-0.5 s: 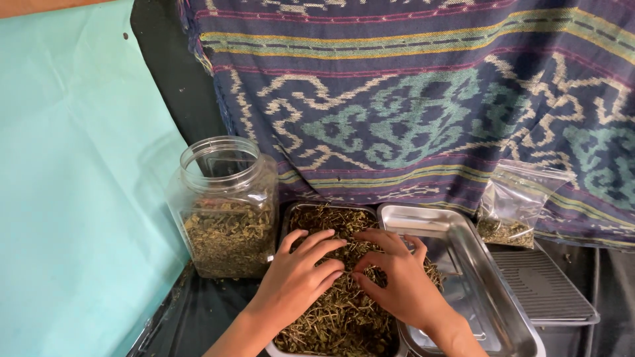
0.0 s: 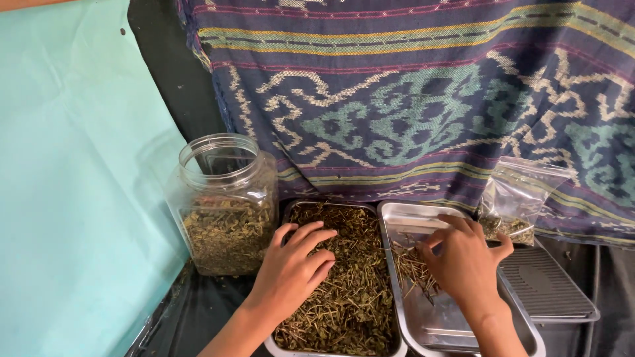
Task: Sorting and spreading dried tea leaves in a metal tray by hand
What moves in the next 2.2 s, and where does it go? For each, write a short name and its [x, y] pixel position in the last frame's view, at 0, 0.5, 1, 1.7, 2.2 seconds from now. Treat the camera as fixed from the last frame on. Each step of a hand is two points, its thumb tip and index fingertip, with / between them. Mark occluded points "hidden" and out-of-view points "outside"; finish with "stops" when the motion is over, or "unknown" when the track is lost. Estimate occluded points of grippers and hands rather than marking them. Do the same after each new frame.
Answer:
left hand: [330, 263]/[331, 262] [330, 263]/[331, 261] [341, 275]/[340, 270] [348, 284]/[345, 267] [344, 283]/[340, 274]
right hand: [418, 247]/[424, 252] [366, 305]/[365, 300] [369, 304]/[370, 301] [362, 278]/[357, 274] [366, 271]/[364, 275]

